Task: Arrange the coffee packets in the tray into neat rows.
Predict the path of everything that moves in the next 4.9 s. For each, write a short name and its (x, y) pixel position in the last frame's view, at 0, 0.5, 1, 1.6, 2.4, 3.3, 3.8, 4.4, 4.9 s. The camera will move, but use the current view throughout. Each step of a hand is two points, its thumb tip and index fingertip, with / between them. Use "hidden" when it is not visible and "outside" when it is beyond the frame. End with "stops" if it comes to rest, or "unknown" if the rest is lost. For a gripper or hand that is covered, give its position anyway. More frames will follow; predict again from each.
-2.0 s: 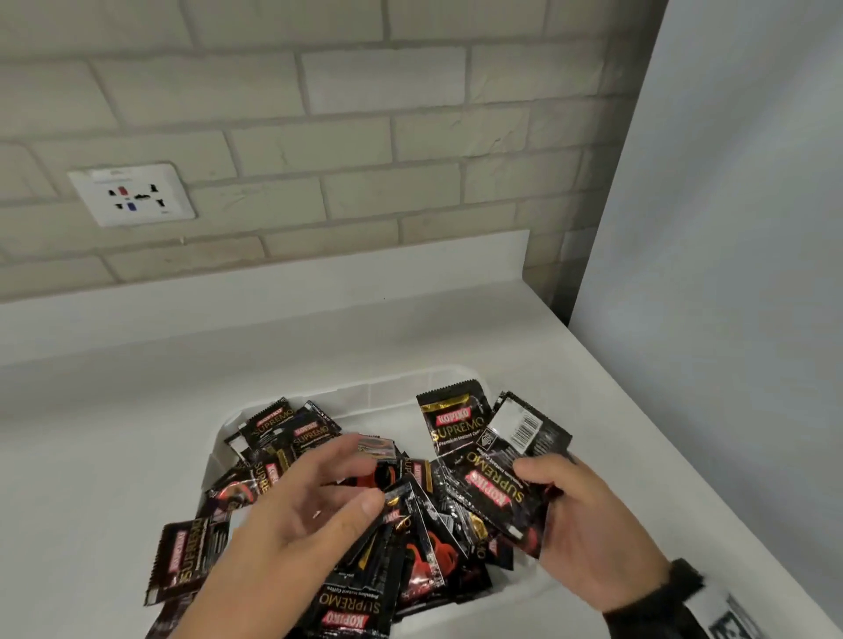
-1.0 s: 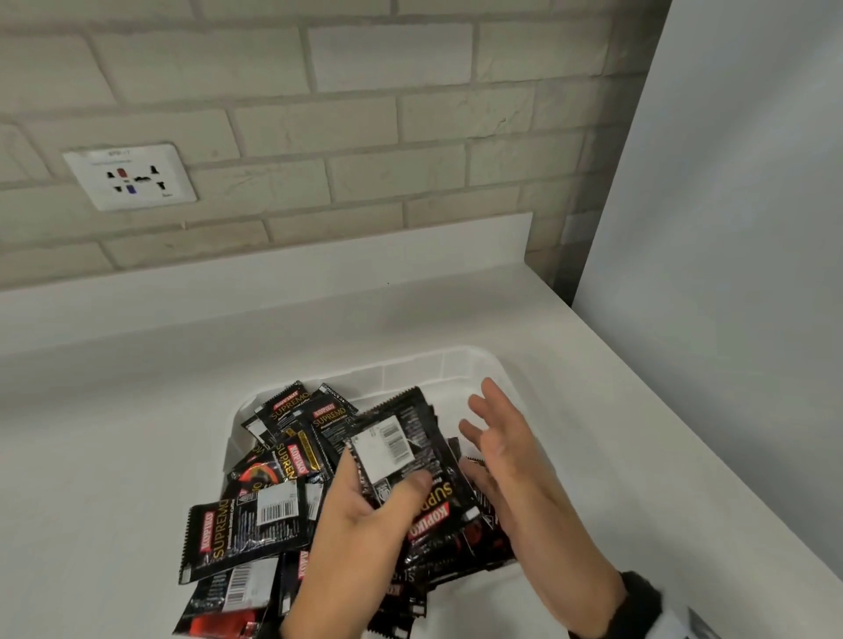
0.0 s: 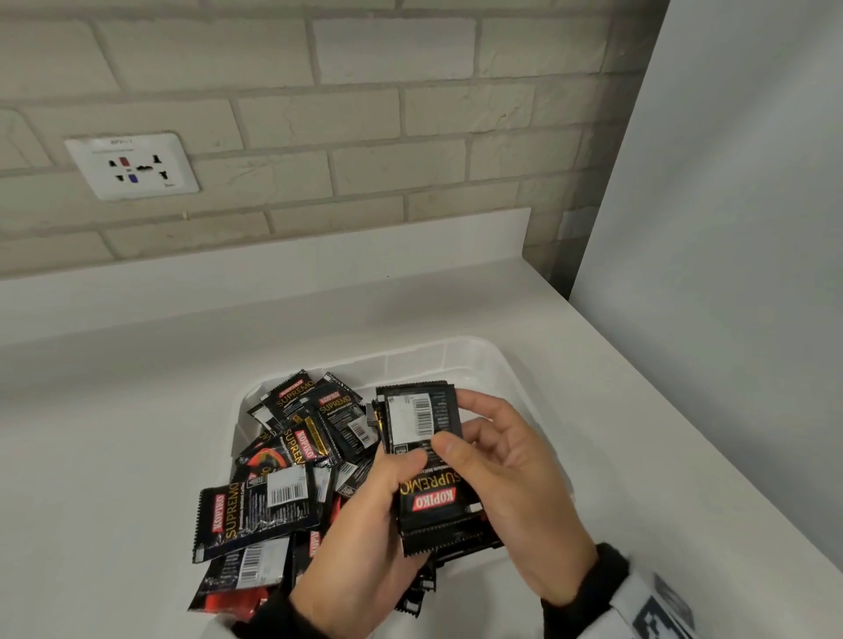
stack of black Kopiko coffee packets: (424, 464) (417, 457) (404, 460) (386, 462) hidden (349, 437) (345, 446) (345, 449) (353, 444)
black Kopiko coffee packet: (425, 458) (427, 454) (417, 476) (470, 375) (446, 356) (435, 346) (435, 346) hidden hidden
black Kopiko coffee packet: hidden hidden hidden (405, 468) hidden (466, 375) (462, 352) (447, 357) (446, 362)
left hand: (445, 453)/(462, 421) (445, 477)/(446, 429) (444, 481)/(454, 434) (453, 552)/(442, 452) unknown
right hand: (429, 439)/(439, 396) (442, 553)/(418, 439) (455, 501)/(426, 481) (499, 379)/(478, 371) (445, 333)/(440, 324) (459, 344)/(442, 325) (483, 328)/(457, 331) (431, 338)/(439, 334) (428, 326)/(431, 312)

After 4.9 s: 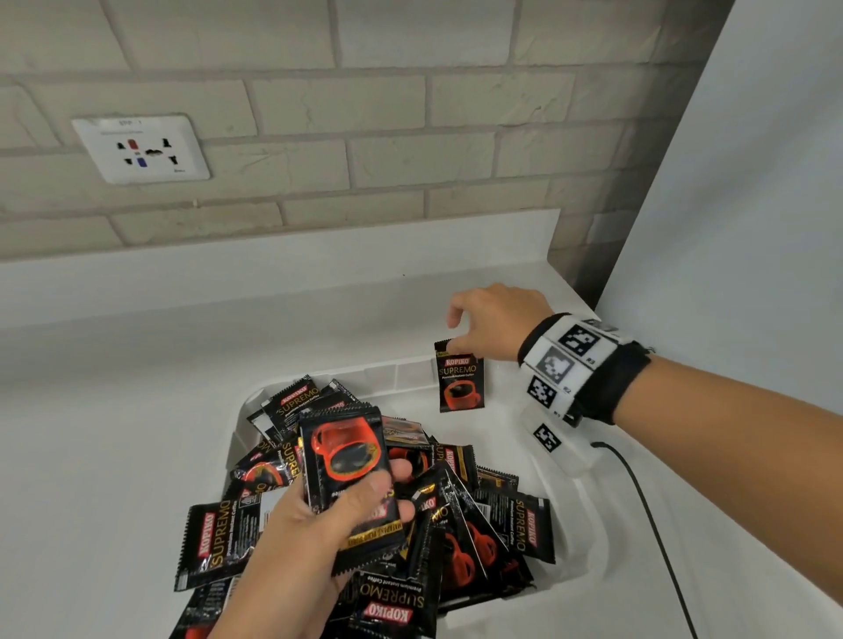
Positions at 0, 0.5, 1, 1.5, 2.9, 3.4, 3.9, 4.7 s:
stack of black Kopiko coffee packets: (352, 484) (362, 440) (357, 466) (349, 467) (371, 464) (369, 463) (347, 454) (333, 450)
black Kopiko coffee packet: (356, 486) (428, 480) (512, 328) (474, 375) hidden (489, 442) stops
few black Kopiko coffee packets: hidden hidden (358, 470) (350, 470) (430, 463) (442, 460) (418, 475) (483, 425)
left hand: (415, 571)/(421, 474) (410, 470)/(410, 430) (370, 453)/(393, 439) (358, 449)/(394, 443) (418, 481)/(411, 450) (391, 454)/(393, 447) (405, 467)/(402, 451) (350, 442)/(365, 433)
right hand: (444, 336)/(448, 321) (417, 482)/(424, 454) (513, 348)/(506, 314) (459, 360)/(452, 349) (408, 434)/(386, 370) (435, 421)/(431, 404) (400, 435)/(406, 415) (476, 404)/(474, 391)

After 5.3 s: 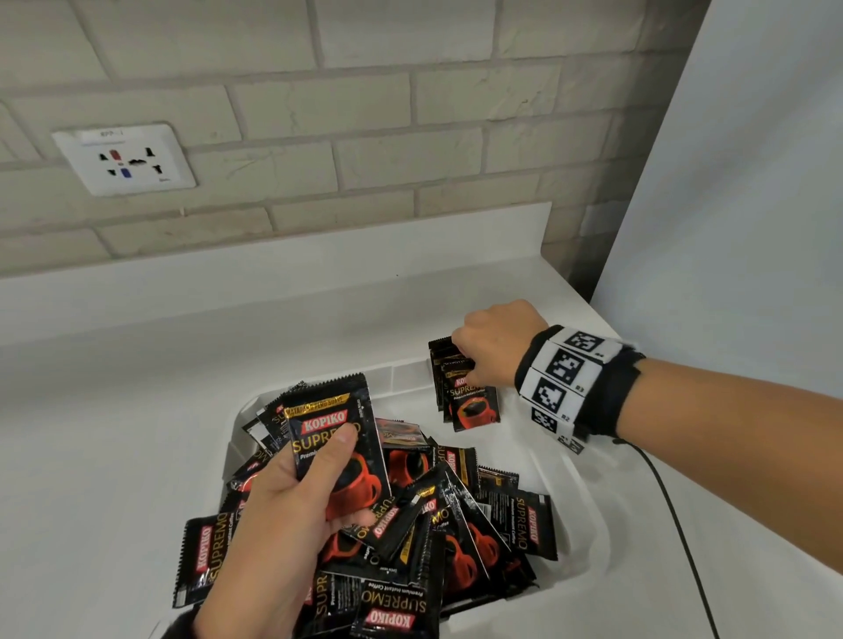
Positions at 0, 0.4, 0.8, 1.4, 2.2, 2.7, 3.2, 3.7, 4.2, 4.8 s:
stack of black Kopiko coffee packets: (336, 445) (348, 449) (347, 453) (348, 451) (337, 458) (357, 458) (360, 435) (469, 378) (459, 379) (463, 390)
few black Kopiko coffee packets: (470, 394) (465, 388) (461, 392) (463, 396) (459, 373) (459, 390) (463, 386) hidden hidden hidden
left hand: (351, 437)/(357, 444) (359, 439)/(367, 446) (359, 442)/(360, 455) (358, 439)/(365, 455) (374, 447)/(376, 463) (370, 447)/(377, 454) (360, 457)/(373, 424) (407, 429)/(405, 386) (383, 493)/(381, 433) (375, 512)/(373, 460)
right hand: (459, 363)/(466, 349) (454, 354)/(462, 344) (453, 380)/(457, 352) (458, 388)/(472, 378) (454, 426)/(431, 414) (447, 392)/(428, 404) (449, 368)/(440, 370) (455, 359)/(451, 346) (454, 369)/(456, 353) (462, 384)/(463, 367)

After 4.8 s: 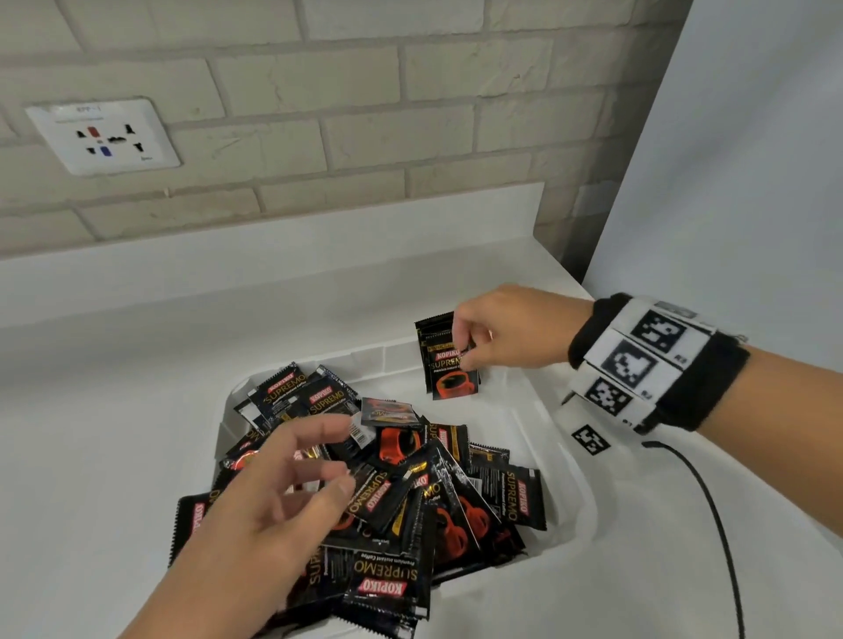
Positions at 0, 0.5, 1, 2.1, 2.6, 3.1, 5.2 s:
handful of black Kopiko coffee packets: (461, 509) (461, 509) (456, 495) (524, 482) (485, 469) (435, 497) (387, 497)
few black Kopiko coffee packets: hidden hidden hidden (540, 507) (486, 492) (437, 512) (508, 411)
left hand: (365, 483)/(363, 433) (361, 574)/(382, 560) (372, 608)/(393, 588) (356, 560)/(390, 549) (426, 556)/(357, 395) (415, 477)/(381, 403) (400, 501)/(406, 469)
right hand: (453, 361)/(454, 345) (431, 487)/(437, 396) (443, 497)/(440, 464) (540, 475)/(505, 461) (487, 464)/(449, 416) (404, 468)/(384, 380) (510, 416)/(533, 390)

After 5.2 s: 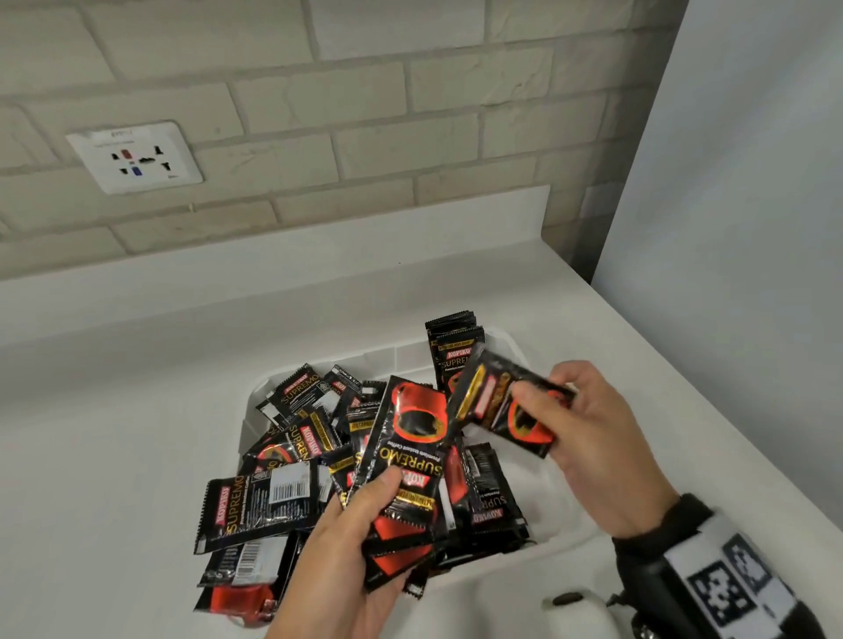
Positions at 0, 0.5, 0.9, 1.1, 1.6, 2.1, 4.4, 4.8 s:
handful of black Kopiko coffee packets: (398, 481) (388, 492) (383, 490) (381, 490) (385, 440) (379, 440) hidden hidden
few black Kopiko coffee packets: (511, 401) (447, 492) (449, 513) (481, 413) (456, 418) (454, 428) (462, 368) (466, 370)
left hand: (411, 487)/(418, 461) (456, 566)/(440, 473) unknown
right hand: (511, 404)/(535, 382) (427, 464)/(443, 457) (437, 483)/(431, 463) (493, 412)/(473, 369) (468, 406)/(458, 412) (460, 414)/(438, 411) (458, 343)/(449, 338) (465, 336)/(456, 318)

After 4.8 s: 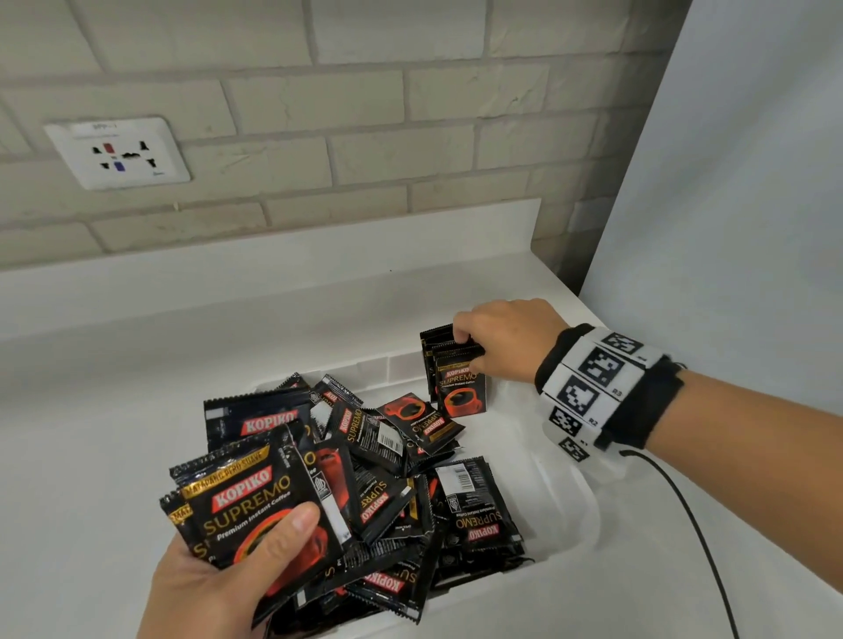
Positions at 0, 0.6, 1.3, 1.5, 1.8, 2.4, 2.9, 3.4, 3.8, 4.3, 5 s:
handful of black Kopiko coffee packets: hidden (391, 477) (394, 484) (396, 489) (382, 496) (382, 493) (359, 501) (369, 497) (380, 482) (335, 495) (361, 468)
black Kopiko coffee packet: hidden (393, 477) (403, 469) (422, 475) (438, 463) (480, 406) (466, 390) (462, 391) hidden hidden hidden
black Kopiko coffee packet: hidden hidden hidden hidden (395, 503) (397, 497) (371, 507) (379, 502) (423, 491) (450, 431) (393, 455)
right hand: (460, 348)/(452, 330) (404, 484)/(415, 403) (437, 472)/(445, 477) (416, 495)/(445, 486) (428, 471)/(422, 476) (474, 372)/(466, 367) (466, 369)/(471, 361) (459, 355)/(463, 333) (395, 458)/(401, 411) (456, 392)/(464, 408) (396, 370)/(369, 415)

